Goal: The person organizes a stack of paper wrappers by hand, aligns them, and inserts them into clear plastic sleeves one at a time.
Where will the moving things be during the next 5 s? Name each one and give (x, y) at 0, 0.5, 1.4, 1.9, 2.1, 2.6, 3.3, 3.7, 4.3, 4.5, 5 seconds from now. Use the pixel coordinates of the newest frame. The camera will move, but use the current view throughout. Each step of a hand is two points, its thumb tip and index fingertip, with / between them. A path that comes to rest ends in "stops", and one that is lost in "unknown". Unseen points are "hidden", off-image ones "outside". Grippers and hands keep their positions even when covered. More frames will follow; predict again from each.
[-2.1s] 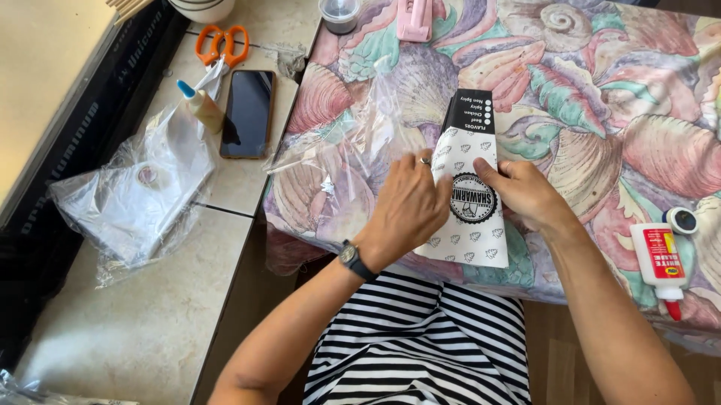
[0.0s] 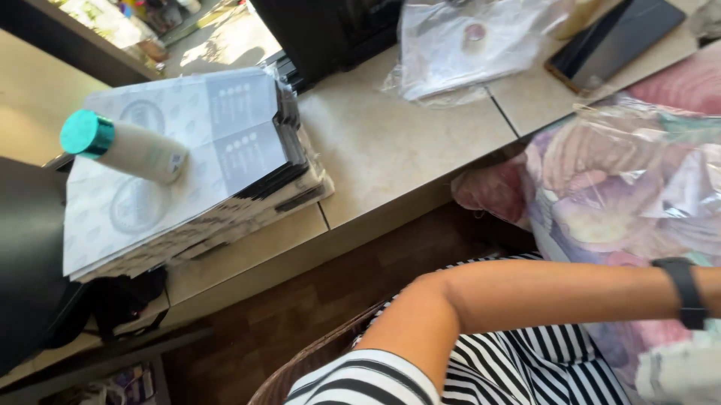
clear plastic sleeve: (653, 158) (653, 158) (653, 158) (684, 186) (716, 211) outside outside outside outside outside outside

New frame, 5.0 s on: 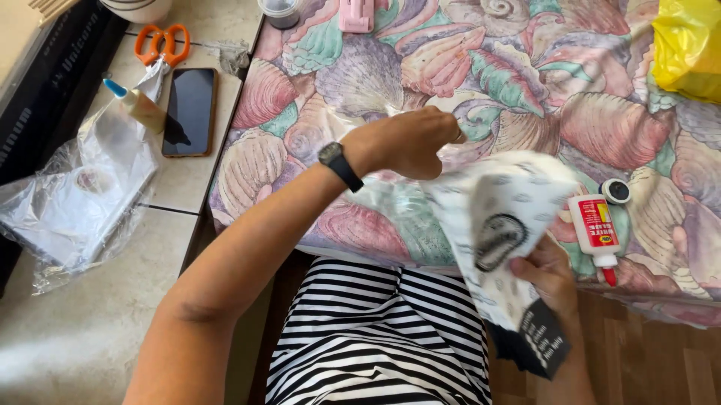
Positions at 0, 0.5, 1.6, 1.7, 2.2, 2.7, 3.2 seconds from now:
stack of black-and-white shawarma wrappers: (507, 256) (467, 240) (473, 259) (472, 262) (493, 250) (479, 253) (467, 243)
clear plastic sleeve: (389, 174) (422, 151) (412, 154) (411, 156) (445, 141) (418, 136) (390, 186)
left hand: (418, 154)/(452, 145) (426, 193)/(452, 155) (415, 223)/(469, 176) (428, 198)/(458, 187) (417, 201)/(439, 201) (402, 154)/(399, 145) (369, 169)/(385, 162)
right hand: (512, 263)/(513, 233) (481, 255)/(488, 228) (493, 255)/(489, 227) (487, 258)/(484, 232) (503, 251)/(500, 237) (495, 260)/(495, 239) (478, 253)/(471, 227)

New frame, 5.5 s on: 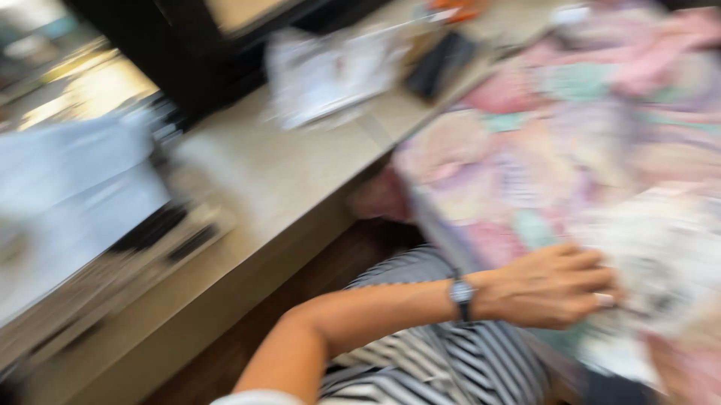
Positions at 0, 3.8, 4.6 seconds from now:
stack of black-and-white shawarma wrappers: (648, 298) (574, 287) (568, 338)
clear plastic sleeve: (648, 231) (589, 235) (607, 258)
left hand: (601, 302)/(611, 294) (590, 358)/(606, 358) (579, 297)/(572, 284)

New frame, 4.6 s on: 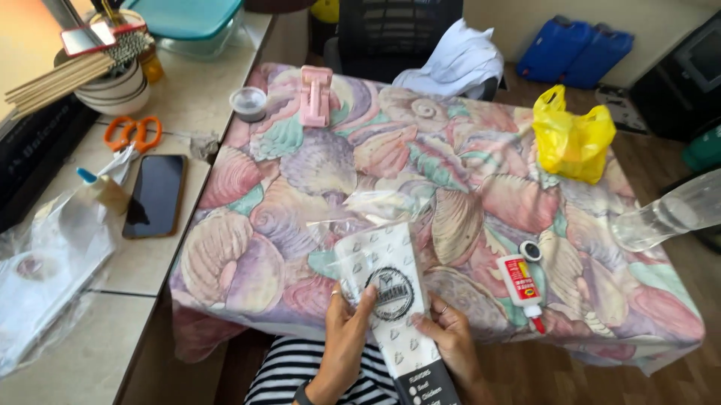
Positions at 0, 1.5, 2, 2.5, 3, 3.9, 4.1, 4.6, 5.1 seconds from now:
stack of black-and-white shawarma wrappers: (394, 315) (382, 284) (424, 261) (408, 256) (413, 256) (415, 255) (420, 257) (412, 257) (411, 257)
clear plastic sleeve: (374, 242) (361, 226) (413, 194) (395, 195) (400, 193) (404, 197) (406, 195) (392, 193) (391, 192)
left hand: (371, 287)/(368, 277) (366, 275)/(339, 265) (345, 267)/(319, 234) stops
right hand: (412, 318)/(406, 299) (408, 301)/(400, 276) (437, 265)/(433, 247) (423, 257)/(418, 240) (429, 255)/(425, 241) stops

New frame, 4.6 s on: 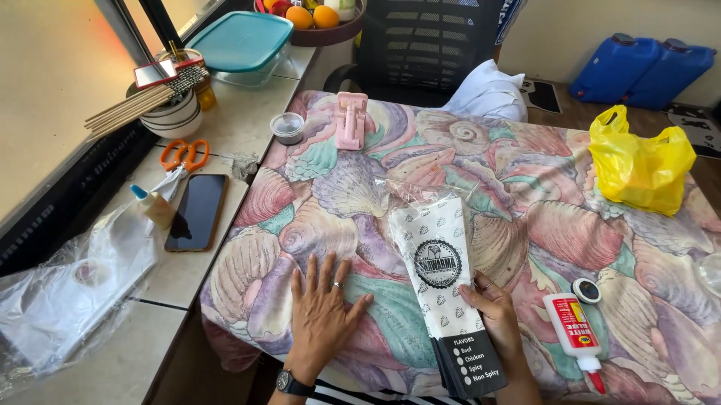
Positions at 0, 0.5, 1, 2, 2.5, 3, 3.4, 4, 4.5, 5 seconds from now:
stack of black-and-white shawarma wrappers: (445, 289) (444, 290) (445, 289) (440, 282) (453, 303) (448, 302) (455, 304) (439, 314) (447, 305) (444, 308)
clear plastic sleeve: (426, 219) (424, 219) (429, 217) (420, 216) (435, 222) (421, 237) (433, 245) (415, 269) (435, 266) (430, 267)
left hand: (371, 296)/(346, 258) (372, 297)/(348, 258) (372, 300)/(350, 260) (373, 299)/(351, 260) (402, 262)/(385, 269) (403, 258)/(395, 282) (412, 300)/(417, 290) (425, 286)/(396, 286) (461, 322)/(438, 299) (465, 324)/(443, 300)
right hand: (465, 291)/(460, 277) (465, 290)/(459, 274) (463, 290)/(459, 271) (462, 287)/(456, 270) (470, 305)/(467, 287) (465, 302)/(458, 284) (472, 303)/(468, 282) (453, 310)/(454, 276) (467, 305)/(470, 279) (466, 310)/(471, 284)

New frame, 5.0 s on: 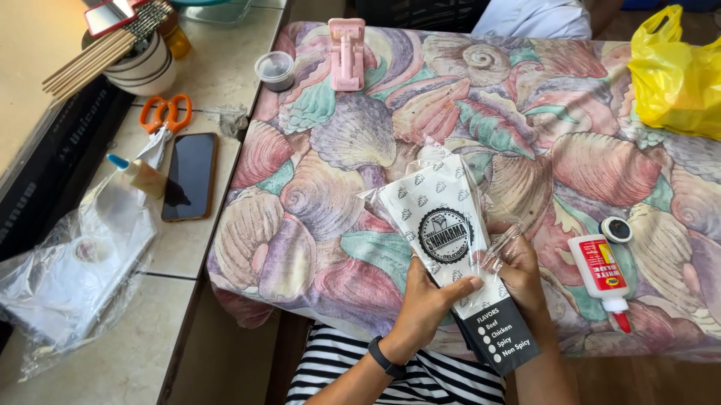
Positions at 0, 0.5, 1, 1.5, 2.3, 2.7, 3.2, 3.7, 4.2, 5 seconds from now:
stack of black-and-white shawarma wrappers: (456, 259) (454, 259) (451, 263) (450, 265) (419, 232) (405, 247) (417, 261) (399, 254) (425, 258) (388, 246)
clear plastic sleeve: (439, 217) (438, 220) (432, 224) (430, 226) (397, 221) (392, 237) (416, 257) (393, 254) (421, 262) (382, 250)
left hand: (479, 276)/(454, 251) (477, 275)/(449, 247) (475, 275)/(455, 249) (466, 272)/(416, 243) (460, 245)/(466, 240) (494, 313)/(504, 227) (403, 259)/(401, 252) (437, 259)/(441, 255) (390, 308)/(399, 202) (448, 276)/(458, 231)
right hand: (480, 259)/(485, 230) (476, 256)/(478, 230) (471, 260)/(473, 235) (469, 261)/(471, 228) (467, 269)/(464, 221) (454, 267)/(456, 249) (438, 278)/(440, 239) (471, 275)/(485, 243) (474, 275)/(479, 248) (454, 276)/(462, 251)

